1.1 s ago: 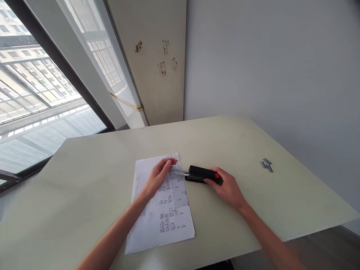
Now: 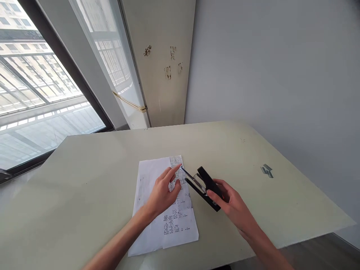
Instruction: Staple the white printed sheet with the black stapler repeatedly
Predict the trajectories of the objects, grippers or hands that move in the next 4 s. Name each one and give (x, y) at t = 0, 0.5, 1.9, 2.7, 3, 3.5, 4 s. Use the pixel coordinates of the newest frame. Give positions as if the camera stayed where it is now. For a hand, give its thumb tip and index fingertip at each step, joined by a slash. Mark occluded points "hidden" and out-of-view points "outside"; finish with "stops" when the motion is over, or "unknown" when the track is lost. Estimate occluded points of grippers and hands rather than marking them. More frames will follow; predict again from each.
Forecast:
black stapler: (205, 187) (200, 182) (162, 148) stops
single staple strip: hidden hidden (169, 190) (258, 165) (256, 167) stops
left hand: (180, 181)/(185, 166) (166, 176)/(169, 179) (151, 177)/(170, 180) (168, 191)/(172, 175) (150, 185)/(152, 170) (151, 188)/(151, 170) (152, 188)/(152, 170)
right hand: (208, 189)/(207, 182) (201, 185)/(204, 178) (171, 195)/(169, 185) (251, 169)/(254, 160) (227, 185)/(228, 172) (227, 186)/(226, 175) (226, 186)/(225, 176)

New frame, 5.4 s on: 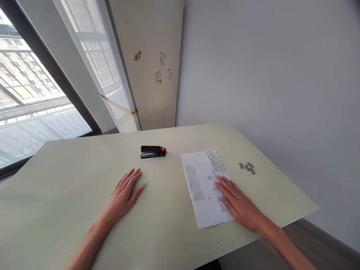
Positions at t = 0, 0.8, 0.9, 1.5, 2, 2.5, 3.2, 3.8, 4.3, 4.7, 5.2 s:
white printed sheet: (207, 187) (222, 183) (222, 183) (222, 183) (222, 183) (222, 184) (164, 207) (161, 217) stops
bunch of staple strips: (249, 168) (249, 168) (249, 168) (249, 168) (249, 168) (249, 168) (249, 168) (249, 168) (239, 163) (196, 158) (173, 158)
left hand: (143, 188)/(143, 173) (143, 189)/(143, 174) (143, 189)/(143, 174) (143, 190)/(142, 175) (143, 188)/(143, 174) (145, 188)/(144, 174) (143, 190)/(144, 174) (148, 198)/(148, 176) (149, 199)/(148, 175) (149, 198)/(148, 176) (146, 193)/(146, 177)
right hand: (222, 200)/(216, 182) (211, 209)/(209, 188) (201, 218)/(196, 198) (176, 234)/(165, 224) (176, 233)/(165, 225) (220, 206)/(218, 188) (186, 242)/(184, 215) (240, 188)/(252, 174) (231, 162)/(236, 156) (193, 156)/(191, 151) (176, 147)/(170, 147)

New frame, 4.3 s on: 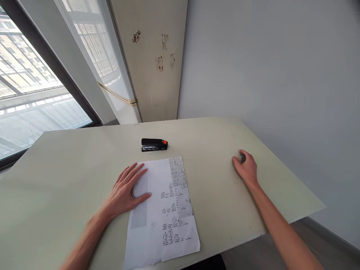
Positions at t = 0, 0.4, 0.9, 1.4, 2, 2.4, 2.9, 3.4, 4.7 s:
bunch of staple strips: (243, 158) (198, 152) (174, 151) stops
left hand: (148, 194)/(148, 169) (148, 192)/(148, 170) (145, 187)/(146, 171) (145, 187)/(146, 171) (145, 187)/(146, 171) (145, 187)/(146, 171) (145, 187)/(146, 170) (145, 187)/(146, 170) (154, 145)/(152, 142)
right hand: (234, 157)/(239, 151) (195, 150)/(192, 145) (177, 140)/(170, 140) (177, 136)/(170, 138) (178, 141)/(172, 142) (191, 150)/(183, 149) (187, 153)/(181, 151) (191, 153)/(184, 154) (222, 196)/(216, 196)

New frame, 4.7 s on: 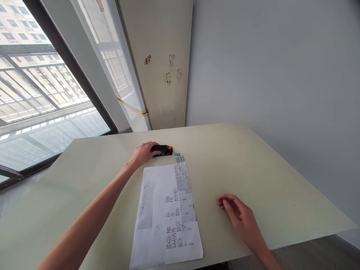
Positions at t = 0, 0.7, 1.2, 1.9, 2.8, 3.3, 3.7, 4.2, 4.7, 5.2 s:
black stapler: (161, 150) (179, 159) (215, 192) (212, 192) (210, 191) stops
white printed sheet: (165, 213) (165, 213) (165, 213) (156, 213) (152, 213) stops
single staple strip: hidden hidden hidden hidden hidden hidden hidden hidden (177, 162) (177, 186)
left hand: (160, 150)/(159, 147) (177, 162)/(175, 156) (215, 196)/(214, 189) (186, 209)/(186, 185) (200, 196)/(199, 192) (185, 197)/(185, 193) (177, 155)/(177, 154) (179, 162)/(178, 163) (177, 162)/(178, 163) (178, 182)/(180, 181)
right hand: (224, 201)/(219, 201) (224, 201)/(220, 200) (235, 191)/(227, 187) (231, 186)/(221, 185) (220, 191)/(216, 184) (213, 195)/(216, 184) stops

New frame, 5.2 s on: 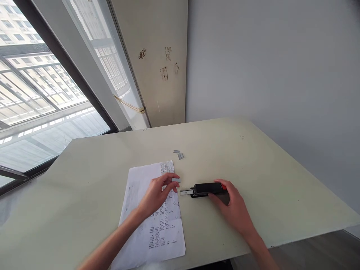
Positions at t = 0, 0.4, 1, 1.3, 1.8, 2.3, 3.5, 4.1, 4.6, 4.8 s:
white printed sheet: (150, 212) (150, 212) (150, 212) (150, 212) (150, 212) (150, 212) (150, 212) (146, 213) (147, 217) (147, 219)
single staple strip: (175, 184) (184, 191) (185, 192) (185, 192) (187, 200) hidden hidden hidden hidden hidden
left hand: (176, 181)/(179, 179) (185, 192)/(188, 191) (186, 192)/(188, 192) (187, 196)/(189, 191) (184, 204)/(185, 195) (198, 199)/(193, 193) (176, 182)/(174, 174) (154, 162)/(149, 167) (159, 168)/(155, 170) (159, 169)/(155, 170)

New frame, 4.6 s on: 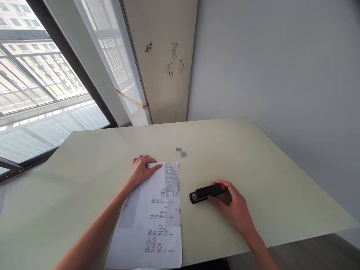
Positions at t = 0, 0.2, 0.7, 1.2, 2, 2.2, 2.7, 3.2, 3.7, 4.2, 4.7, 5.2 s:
black stapler: (207, 193) (207, 193) (208, 192) (211, 191) (209, 193) (204, 195) (199, 197) stops
white printed sheet: (148, 213) (148, 215) (160, 212) (173, 215) (174, 218) (174, 219) (174, 222) stops
left hand: (161, 164)/(157, 167) (162, 166)/(157, 167) (167, 163)/(165, 165) (175, 164)/(172, 166) (188, 214)/(193, 205) (194, 226)/(201, 206) stops
right hand: (212, 195)/(215, 183) (212, 195)/(215, 183) (212, 195)/(215, 183) (212, 195)/(215, 183) (212, 183)/(210, 168) (197, 176)/(195, 165) (189, 176)/(190, 167) (188, 177)/(190, 168) (187, 178)/(189, 169) (190, 176)/(190, 169) stops

